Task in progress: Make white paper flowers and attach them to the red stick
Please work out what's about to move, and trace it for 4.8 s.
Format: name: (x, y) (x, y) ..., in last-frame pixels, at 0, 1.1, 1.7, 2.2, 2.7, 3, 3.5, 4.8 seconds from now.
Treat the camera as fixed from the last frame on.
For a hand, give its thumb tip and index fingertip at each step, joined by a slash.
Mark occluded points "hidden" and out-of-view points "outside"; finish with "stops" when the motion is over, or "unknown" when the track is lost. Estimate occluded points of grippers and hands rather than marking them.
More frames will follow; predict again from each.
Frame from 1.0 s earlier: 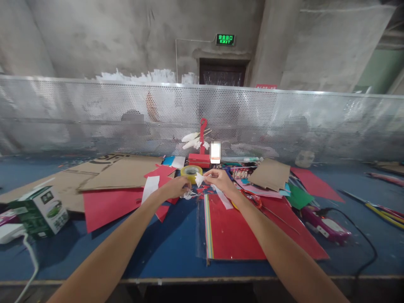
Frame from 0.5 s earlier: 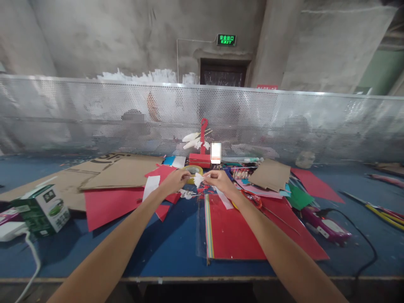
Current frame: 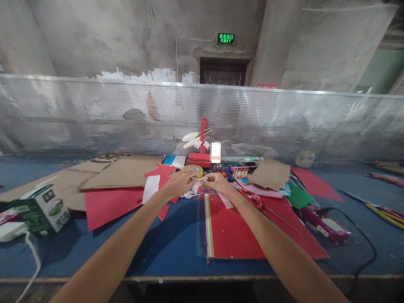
bunch of white paper flowers: (196, 186) (196, 176) (194, 173) (200, 173) (199, 176) (198, 177) (195, 181) (195, 187)
left hand: (195, 179)/(198, 180) (203, 178)/(205, 174) (201, 174)/(200, 174) (177, 190)/(189, 189) (180, 189)/(190, 191) (183, 187)/(188, 190) (191, 169)/(191, 169) (196, 181)/(199, 183)
right hand: (200, 183)/(200, 182) (204, 176)/(204, 174) (201, 176)/(200, 174) (206, 175)/(207, 173) (203, 177)/(204, 176) (203, 178)/(204, 176) (201, 181)/(200, 180) (200, 183)/(199, 182)

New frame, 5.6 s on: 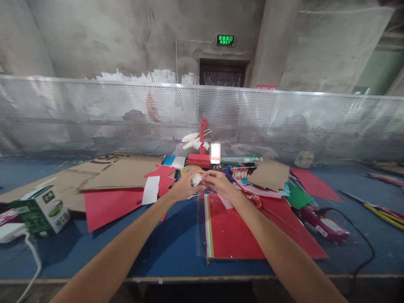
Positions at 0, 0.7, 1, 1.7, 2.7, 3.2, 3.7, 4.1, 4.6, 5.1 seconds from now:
bunch of white paper flowers: (196, 179) (193, 175) (193, 173) (197, 175) (195, 183) (195, 185) (196, 179) (195, 175) (194, 175) (200, 172)
left hand: (205, 186)/(206, 173) (201, 177)/(200, 177) (199, 174)/(199, 175) (182, 190)/(186, 186) (184, 172)/(187, 173) (195, 179)/(200, 178) (202, 184)/(204, 173) (203, 176)/(203, 174) (200, 176)/(201, 174) (187, 191)/(188, 191)

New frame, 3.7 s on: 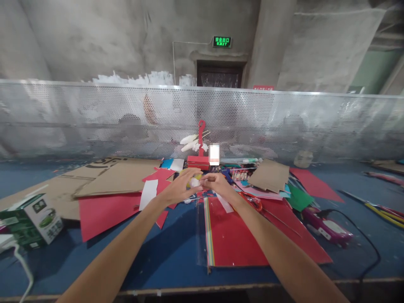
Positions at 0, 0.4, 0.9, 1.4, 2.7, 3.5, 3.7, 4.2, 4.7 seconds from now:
bunch of white paper flowers: (195, 183) (194, 178) (193, 178) (200, 174) (193, 193) (194, 191) stops
left hand: (201, 188)/(203, 176) (202, 180)/(203, 177) (200, 179)/(200, 177) (186, 195)/(187, 194) (192, 179)/(192, 179) (196, 185)/(196, 181) (195, 184)/(197, 180) (195, 186)/(196, 182) (198, 183)/(198, 181)
right hand: (201, 182)/(200, 181) (203, 178)/(201, 177) (202, 179)/(201, 178) (205, 175)/(207, 175) (199, 191)/(200, 189) (199, 188)/(200, 183) (199, 188)/(198, 182) (199, 188)/(198, 185) (200, 185)/(200, 185)

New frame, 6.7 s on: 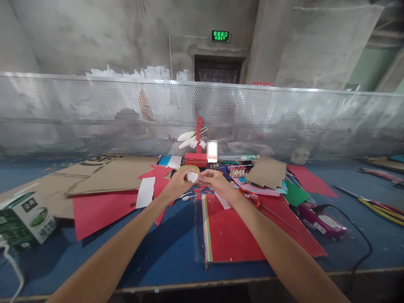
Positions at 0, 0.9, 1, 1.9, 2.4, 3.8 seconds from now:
bunch of white paper flowers: (192, 177) (199, 173) (199, 173) (193, 183) (193, 189) (194, 178)
left hand: (198, 181)/(199, 173) (179, 194)/(182, 194) (178, 195)/(183, 195) (185, 172)/(189, 173) (193, 180)/(199, 179) (200, 180)/(202, 174)
right hand: (200, 178)/(202, 176) (207, 174)/(207, 171) (207, 174)/(207, 172) (199, 182)/(199, 180) (197, 186)/(196, 184) (200, 178)/(200, 175)

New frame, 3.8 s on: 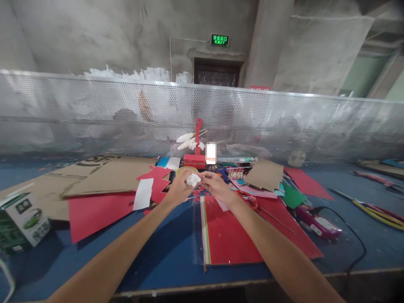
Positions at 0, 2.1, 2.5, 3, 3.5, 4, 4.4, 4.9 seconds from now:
bunch of white paper flowers: (193, 179) (196, 169) (194, 169) (192, 170) stops
left hand: (199, 182)/(201, 176) (198, 173)/(199, 174) (196, 173)/(197, 175) (197, 173)/(194, 176) (194, 171)/(193, 173) (194, 168)/(193, 171) (195, 171)/(194, 174) (194, 172)/(193, 174)
right hand: (199, 179)/(199, 177) (224, 163)/(221, 163) (228, 162)/(227, 163) (232, 160)/(231, 161) (233, 161)/(233, 162) (231, 162)/(231, 163) (227, 161)/(225, 163) (222, 165)/(219, 165)

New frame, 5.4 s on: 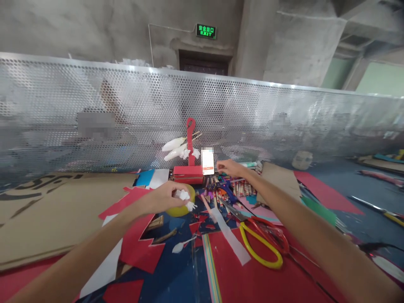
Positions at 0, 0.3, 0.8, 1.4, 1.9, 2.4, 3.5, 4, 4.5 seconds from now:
bunch of white paper flowers: (183, 195) (181, 194) (186, 200) (187, 201) (190, 196) (192, 185) (190, 189) (173, 175) (175, 181)
right hand: (219, 172)/(219, 172) (205, 168)/(205, 169) (199, 204)/(205, 203) (200, 203)/(201, 203) (204, 196)/(205, 197) (201, 184)/(201, 188) (209, 175)/(201, 181) (183, 184)/(190, 179) (185, 188)/(186, 186)

